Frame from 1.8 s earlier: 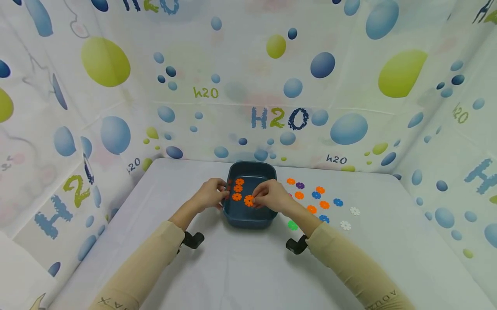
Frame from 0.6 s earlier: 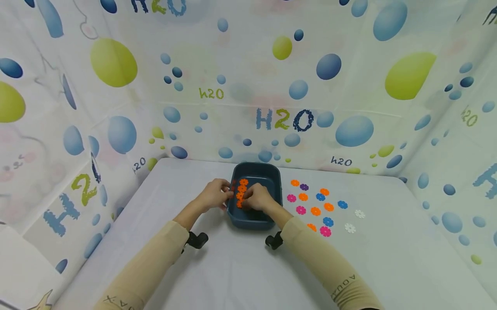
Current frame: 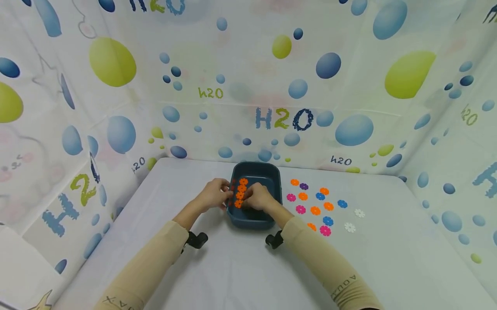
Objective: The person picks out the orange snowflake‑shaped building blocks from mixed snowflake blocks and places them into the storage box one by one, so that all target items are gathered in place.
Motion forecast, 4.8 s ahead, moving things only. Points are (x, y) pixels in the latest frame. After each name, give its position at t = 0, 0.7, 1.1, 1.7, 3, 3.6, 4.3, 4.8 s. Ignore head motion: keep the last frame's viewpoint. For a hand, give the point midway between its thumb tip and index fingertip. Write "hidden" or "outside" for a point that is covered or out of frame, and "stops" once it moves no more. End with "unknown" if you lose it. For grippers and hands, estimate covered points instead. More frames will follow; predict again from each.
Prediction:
orange snowflake block: (325, 191) (325, 191) (325, 191) (325, 191) (326, 190) (330, 189) (316, 192) (296, 200)
right hand: (236, 203) (256, 195) (284, 192) (318, 186) (322, 190) (326, 187) (312, 189) (291, 195)

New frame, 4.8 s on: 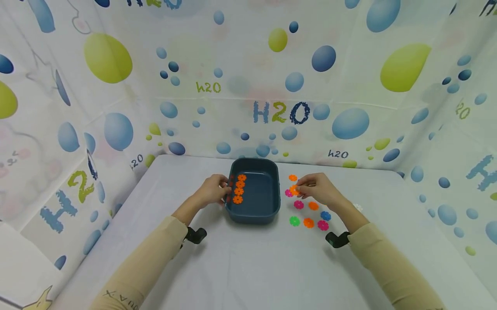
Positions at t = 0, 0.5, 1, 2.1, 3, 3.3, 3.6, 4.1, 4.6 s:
orange snowflake block: (295, 190) (280, 193) (266, 188) (239, 206) stops
right hand: (291, 187) (276, 191) (262, 186) (235, 203) (233, 205) (233, 205) (234, 204) (236, 199) (261, 194)

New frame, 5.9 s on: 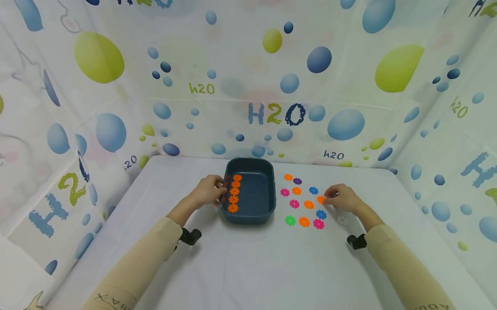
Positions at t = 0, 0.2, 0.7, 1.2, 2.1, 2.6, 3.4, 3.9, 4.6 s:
orange snowflake block: (322, 200) (321, 200) (321, 199) (320, 201) (293, 191) (267, 181) (247, 168) (246, 170) (246, 176)
right hand: (318, 199) (317, 200) (318, 199) (316, 199) (289, 190) (264, 180) (244, 166) (243, 169) (245, 172)

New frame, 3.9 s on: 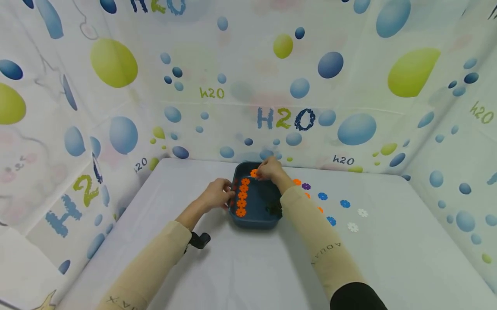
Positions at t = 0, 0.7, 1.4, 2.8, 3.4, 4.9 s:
right hand: (251, 173) (253, 176) (251, 173) (297, 181) (313, 201) (314, 207)

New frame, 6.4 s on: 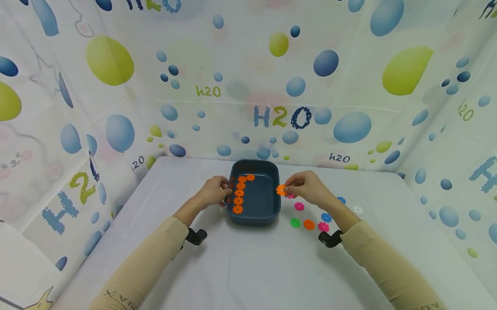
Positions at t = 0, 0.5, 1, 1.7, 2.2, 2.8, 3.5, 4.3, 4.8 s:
orange snowflake block: (281, 190) (261, 182) (252, 182) stops
right hand: (278, 188) (258, 180) (249, 180) (247, 184) (247, 184) (254, 183) (300, 200) (303, 223) (303, 224)

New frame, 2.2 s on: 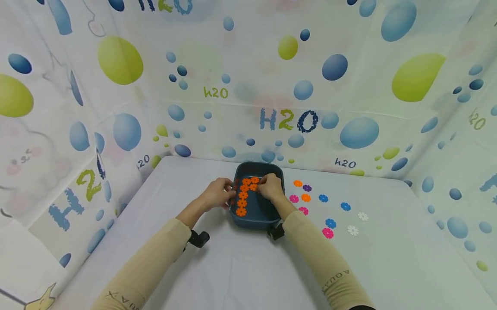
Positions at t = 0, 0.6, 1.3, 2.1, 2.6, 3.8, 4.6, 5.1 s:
orange snowflake block: (313, 229) (313, 229) (313, 229) (313, 229) (314, 230) (274, 203) (253, 193) (253, 195)
right hand: (251, 186) (258, 185) (304, 204) (308, 228) (308, 229) (269, 201) (249, 191) (249, 194)

